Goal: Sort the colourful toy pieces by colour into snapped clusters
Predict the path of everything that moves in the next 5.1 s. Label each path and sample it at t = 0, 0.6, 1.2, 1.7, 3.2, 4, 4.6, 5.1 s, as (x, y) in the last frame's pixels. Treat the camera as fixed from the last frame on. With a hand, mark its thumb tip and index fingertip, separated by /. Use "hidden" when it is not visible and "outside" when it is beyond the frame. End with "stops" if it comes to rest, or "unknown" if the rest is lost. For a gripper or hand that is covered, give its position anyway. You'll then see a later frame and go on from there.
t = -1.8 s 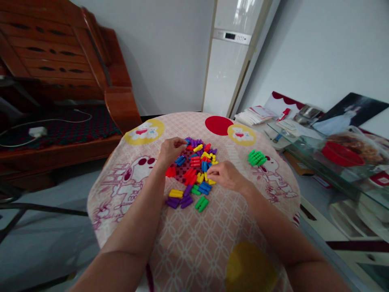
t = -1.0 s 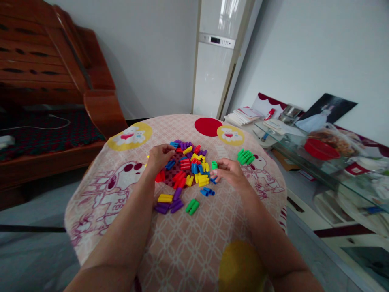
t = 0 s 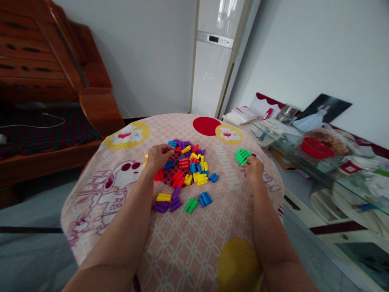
green toy piece: (191, 205) (190, 207) (259, 160) (248, 161) hidden hidden hidden hidden
green toy piece: hidden hidden hidden hidden (197, 165) (197, 167) (205, 163) (211, 163)
left hand: (174, 153)/(174, 151) (172, 154)/(174, 152) (173, 154)/(174, 152) (171, 152)/(174, 150) (188, 164)/(192, 165) (196, 169)/(199, 164) (206, 167)/(205, 163) (206, 168)/(207, 163)
right hand: (245, 164)/(246, 161) (191, 212)/(190, 207) (254, 161)/(256, 159) unknown

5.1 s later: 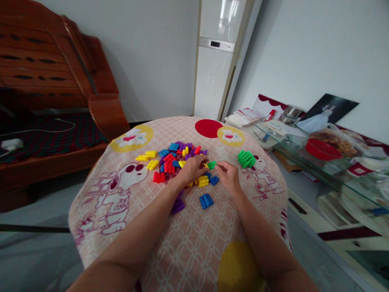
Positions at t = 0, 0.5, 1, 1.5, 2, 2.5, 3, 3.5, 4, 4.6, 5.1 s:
green toy piece: (212, 165) (243, 161) hidden hidden hidden hidden hidden hidden hidden hidden hidden
yellow toy piece: hidden (203, 168) (203, 168) (203, 168) (198, 171) (222, 172) (222, 178) (221, 177) (249, 165) (261, 174) (264, 175)
yellow toy piece: hidden hidden (184, 164) (187, 165) (190, 165) (193, 167) (193, 167) (193, 167) (193, 167) (191, 167) (202, 164)
left hand: (208, 169)/(208, 164) (201, 164)/(203, 161) (183, 153)/(185, 150) (186, 162)/(188, 160) (188, 168)/(194, 161) (191, 167)/(196, 163) (191, 170)/(197, 165) (190, 170)/(197, 164) (189, 170)/(196, 164) (190, 169)/(194, 164) (202, 167)/(201, 162)
right hand: (217, 167)/(215, 168) (240, 161)/(240, 161) (233, 162)/(232, 162) (202, 173)/(201, 166) (202, 174)/(198, 173) (224, 166)/(221, 165) (224, 168)/(220, 167) (225, 178)/(219, 177) (247, 170)/(249, 171) (263, 169)/(270, 170) (209, 171)/(205, 163)

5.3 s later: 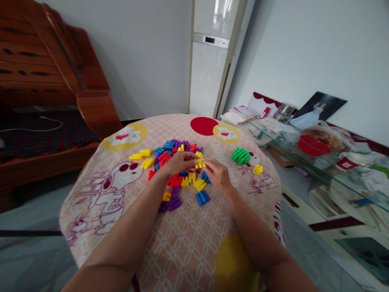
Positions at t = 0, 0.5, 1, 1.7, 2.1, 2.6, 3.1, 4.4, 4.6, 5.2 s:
yellow toy piece: (200, 163) (247, 158) (258, 168) hidden hidden hidden hidden hidden hidden hidden
yellow toy piece: (136, 157) (136, 157) (136, 157) (159, 156) (171, 156) (197, 160) (207, 169) (270, 164) (266, 171) hidden
left hand: (201, 164)/(201, 162) (198, 163)/(198, 161) (191, 157)/(191, 156) (141, 151)/(138, 145) (169, 160)/(170, 154) (195, 160)/(197, 157) (206, 163)/(203, 166) stops
right hand: (204, 168)/(199, 163) (249, 160)/(248, 160) (261, 171)/(261, 171) (238, 163)/(238, 165) (236, 164)/(236, 166) (222, 166)/(221, 168) (203, 174)/(203, 165) (272, 166)/(272, 166) (269, 171)/(271, 173) unknown

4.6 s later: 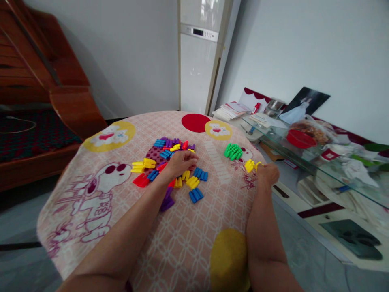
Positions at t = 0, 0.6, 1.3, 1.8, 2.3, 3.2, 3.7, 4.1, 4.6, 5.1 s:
yellow toy piece: (190, 154) (190, 154) (190, 154) (197, 161) (199, 166) (199, 164) (215, 156) (261, 167) (256, 170) hidden
left hand: (199, 162)/(197, 161) (198, 161)/(196, 160) (193, 163)/(196, 158) (196, 167)/(199, 169) (195, 164)/(200, 164) (193, 167)/(197, 165) (195, 162)/(197, 160) (187, 156)/(190, 153) (176, 151)/(179, 145) (141, 158)/(141, 156)

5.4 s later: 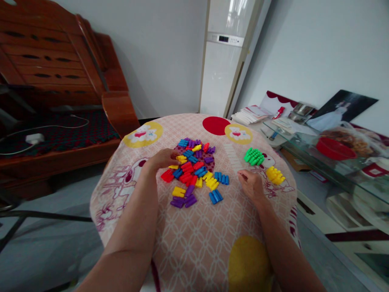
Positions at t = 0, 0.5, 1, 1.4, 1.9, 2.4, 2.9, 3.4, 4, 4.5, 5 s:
yellow toy piece: (173, 167) (195, 165) (222, 162) (231, 170) (253, 168) (265, 169) (269, 170) hidden hidden hidden hidden
yellow toy piece: (186, 162) (186, 162) (186, 162) (186, 162) (186, 162) (186, 165) (186, 166) (231, 170) (275, 172) (273, 173) hidden
left hand: (178, 164)/(182, 159) (194, 155)/(192, 162) (217, 159)/(216, 160) (227, 168)/(228, 169) (226, 170)/(228, 168) (206, 154)/(207, 152) (182, 164)/(181, 164) (222, 167)/(221, 168) (213, 156)/(212, 156) (195, 150)/(197, 146) (198, 152)/(200, 150)
right hand: (240, 175)/(237, 177) (238, 175)/(235, 178) (231, 174)/(230, 165) (229, 175)/(228, 165) (253, 170)/(252, 163) (267, 172)/(265, 167) (252, 170)/(248, 171) (221, 178)/(220, 172) (275, 173)/(272, 171) (274, 175)/(272, 175) (257, 173)/(254, 173)

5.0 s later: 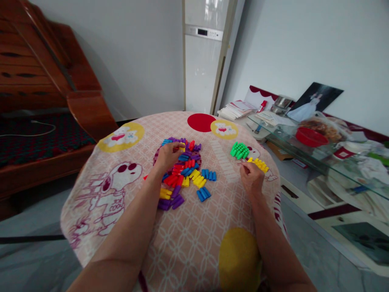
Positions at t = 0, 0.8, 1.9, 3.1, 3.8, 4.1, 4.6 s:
yellow toy piece: (182, 148) (226, 166) hidden hidden hidden hidden hidden
yellow toy piece: (200, 182) (200, 182) (200, 182) (216, 174) (240, 163) (259, 170) hidden
left hand: (183, 152)/(185, 149) (213, 168)/(215, 164) (192, 176)/(199, 173) (213, 175)/(215, 174) (211, 170)/(215, 166) (201, 161)/(203, 158) (188, 153)/(189, 150)
right hand: (242, 166)/(239, 167) (231, 170)/(229, 169) (238, 168)/(236, 169) (218, 177)/(216, 172) (240, 167)/(240, 163) (260, 174)/(260, 174) (253, 173)/(253, 170)

